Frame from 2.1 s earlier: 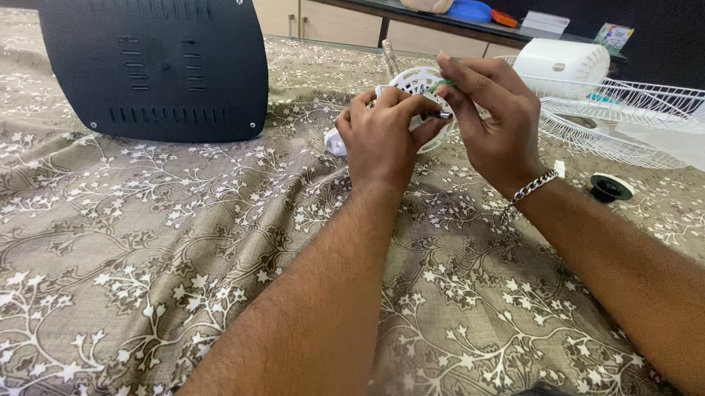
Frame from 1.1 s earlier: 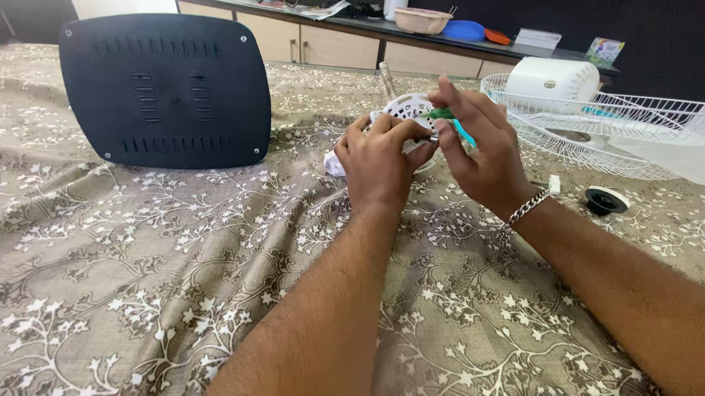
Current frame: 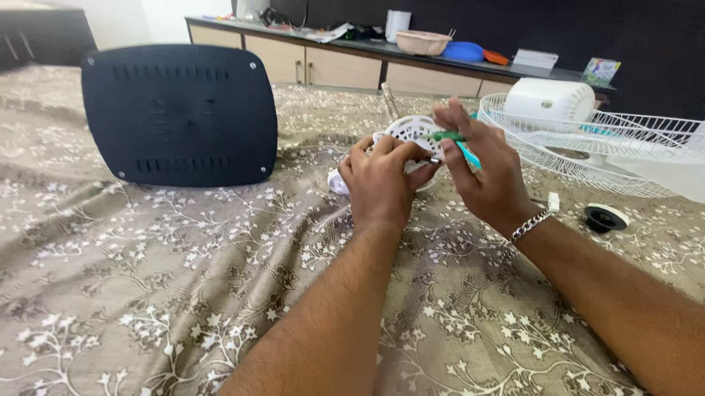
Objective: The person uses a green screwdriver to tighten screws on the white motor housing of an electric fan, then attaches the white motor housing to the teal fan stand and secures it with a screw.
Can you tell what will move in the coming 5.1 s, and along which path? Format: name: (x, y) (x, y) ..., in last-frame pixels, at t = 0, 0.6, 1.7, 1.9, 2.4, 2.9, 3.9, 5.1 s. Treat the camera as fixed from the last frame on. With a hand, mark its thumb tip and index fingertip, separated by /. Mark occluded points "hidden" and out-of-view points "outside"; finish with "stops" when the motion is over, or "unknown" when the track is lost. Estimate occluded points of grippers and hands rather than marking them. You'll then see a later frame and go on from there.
green screwdriver: (443, 136) (429, 137) hidden hidden (496, 159) (464, 169) (471, 142) (551, 186)
left hand: (437, 170)/(425, 156) (437, 170)/(420, 157) (433, 169)/(418, 150) (432, 170)/(418, 146) (439, 175)/(412, 139) (430, 175)/(390, 125) (402, 181)/(383, 117) (396, 172)/(382, 111)
right hand: (445, 145)/(452, 98) (438, 142)/(430, 116) (430, 145)/(420, 132) (430, 141)/(419, 128) (501, 99)/(483, 101) (431, 176)/(425, 161) (440, 128)/(434, 126) (523, 218)/(530, 211)

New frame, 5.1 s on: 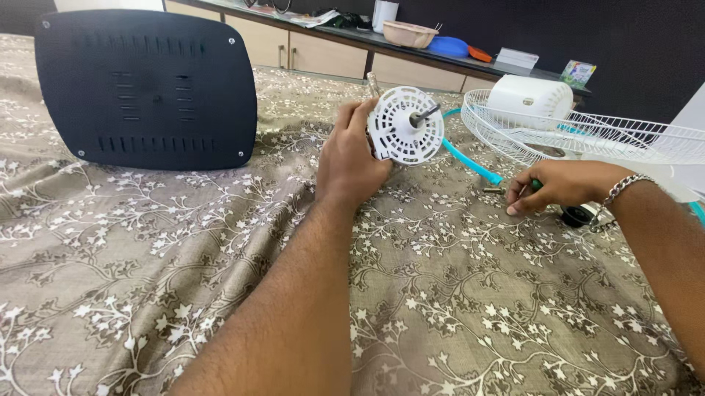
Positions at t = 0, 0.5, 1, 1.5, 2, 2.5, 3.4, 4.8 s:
green screwdriver: (536, 185) (512, 178) (453, 178) (461, 202) stops
small metal screw: hidden hidden hidden (438, 156) (432, 127) (409, 127) (402, 138) (409, 133)
left hand: (386, 164)/(373, 101) (385, 166)/(374, 103) (391, 166)/(368, 105) (386, 167)/(377, 107) (383, 172)/(380, 109) (404, 172)/(387, 104) stops
right hand: (508, 215)/(515, 209) (486, 193)/(488, 205) (432, 189)/(431, 185) (440, 160)/(448, 153) (440, 134)/(438, 126) (412, 136)/(419, 123) (414, 153)/(413, 140) (412, 149)/(415, 134)

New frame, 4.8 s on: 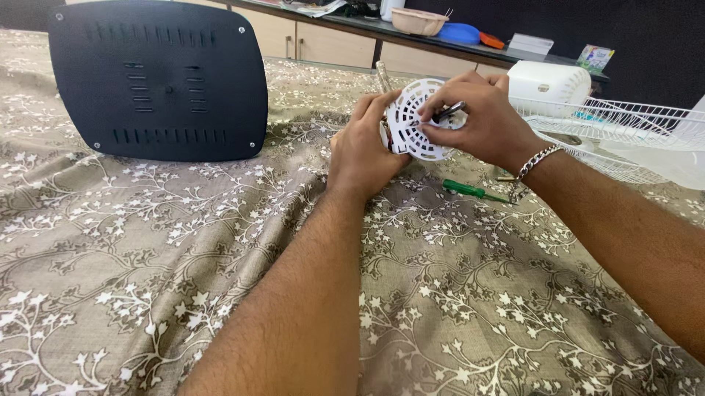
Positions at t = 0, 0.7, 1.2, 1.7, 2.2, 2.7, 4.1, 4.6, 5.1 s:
green screwdriver: (473, 191) (473, 191) (473, 191) (473, 191) (473, 191) (458, 189) (461, 117) stops
right hand: (422, 137)/(425, 122) (420, 125)/(425, 112) (421, 125)/(416, 115) (421, 126)/(421, 120) (476, 111)/(481, 107) (466, 194)/(455, 189) (466, 118)/(473, 101) (473, 118)/(475, 87) (472, 119)/(475, 85)

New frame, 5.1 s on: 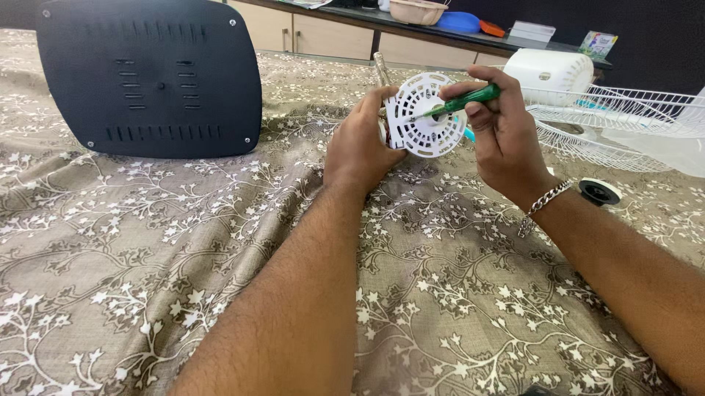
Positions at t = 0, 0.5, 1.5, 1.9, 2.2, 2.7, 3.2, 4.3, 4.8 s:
green screwdriver: (458, 102) (443, 104) (450, 108) (466, 109) (464, 112) (456, 111) stops
fan motor with white perforated front plate: (427, 114) (424, 111) (433, 119) (440, 128) stops
small metal screw: (411, 120) (408, 115) (418, 123) (427, 131) stops
left hand: (406, 155)/(395, 94) (405, 152)/(390, 94) (414, 158)/(397, 99) (420, 165)/(406, 104) (416, 163)/(405, 103) (415, 169)/(404, 91) stops
right hand: (468, 107)/(471, 72) (461, 110)/(454, 73) (454, 104)/(457, 66) (458, 109)/(468, 85) (466, 122)/(470, 91) (455, 125)/(465, 85) (454, 116)/(464, 85) (467, 117)/(473, 77) (446, 114)/(455, 81)

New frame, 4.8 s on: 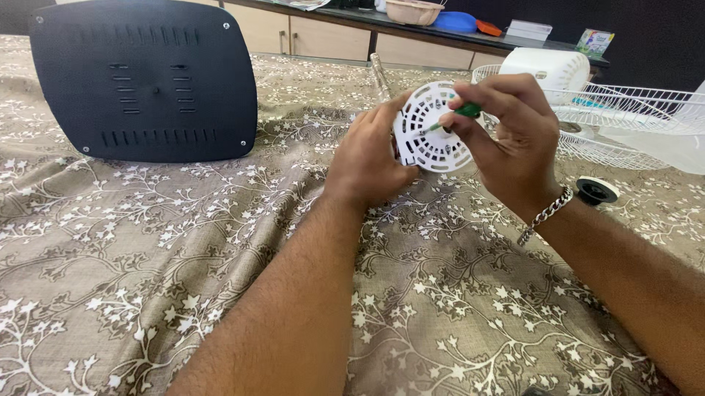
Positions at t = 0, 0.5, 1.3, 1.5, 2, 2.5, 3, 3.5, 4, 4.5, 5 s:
green screwdriver: (455, 117) (455, 116) (456, 114) (450, 111) (447, 116) (449, 112) (446, 117) (453, 126) (518, 121) (504, 138) (494, 173)
fan motor with white perforated front plate: (435, 126) (431, 121) (432, 124) (432, 124) (433, 126) (434, 127) (433, 128) (433, 126) (434, 139) (414, 140) (411, 140)
left hand: (418, 171)/(407, 94) (411, 167)/(401, 94) (413, 168)/(401, 94) (411, 168)/(401, 93) (417, 169)/(402, 95) (420, 172)/(406, 94) (417, 170)/(404, 95) (409, 170)/(402, 94) (422, 169)/(413, 102) (360, 166)/(386, 98) (345, 132)/(314, 115)
right hand: (444, 115)/(452, 82) (449, 127)/(458, 85) (445, 126)/(458, 83) (457, 126)/(464, 90) (435, 129)/(444, 100) (453, 119)/(454, 81) (452, 125)/(451, 107) (430, 140)/(429, 120) (527, 58)/(535, 55) (484, 144)/(484, 139) (468, 118)/(461, 132)

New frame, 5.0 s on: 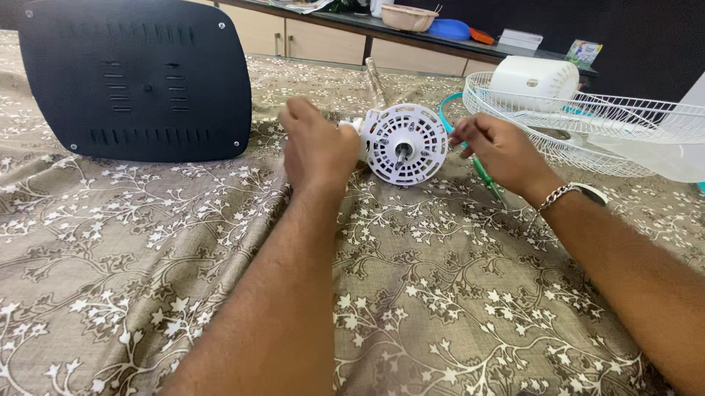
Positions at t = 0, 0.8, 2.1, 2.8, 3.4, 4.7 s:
green screwdriver: (486, 178) hidden (533, 209) stops
fan motor with white perforated front plate: (404, 144) (407, 146) (445, 140) (475, 131) (427, 121) (393, 131)
white plastic motor cover: (534, 84) (534, 84) (534, 84) (614, 113) (627, 11) (461, 112)
left hand: (339, 135)/(308, 117) (406, 96)/(393, 158) (438, 96)/(449, 127) (469, 86)/(478, 121) (411, 75)/(436, 109) (381, 112)/(383, 120)
right hand: (460, 124)/(453, 137) (424, 168)/(436, 155) (575, 102)/(623, 76) (597, 111)/(651, 89) (629, 47)/(637, 18) (503, 93)/(478, 110)

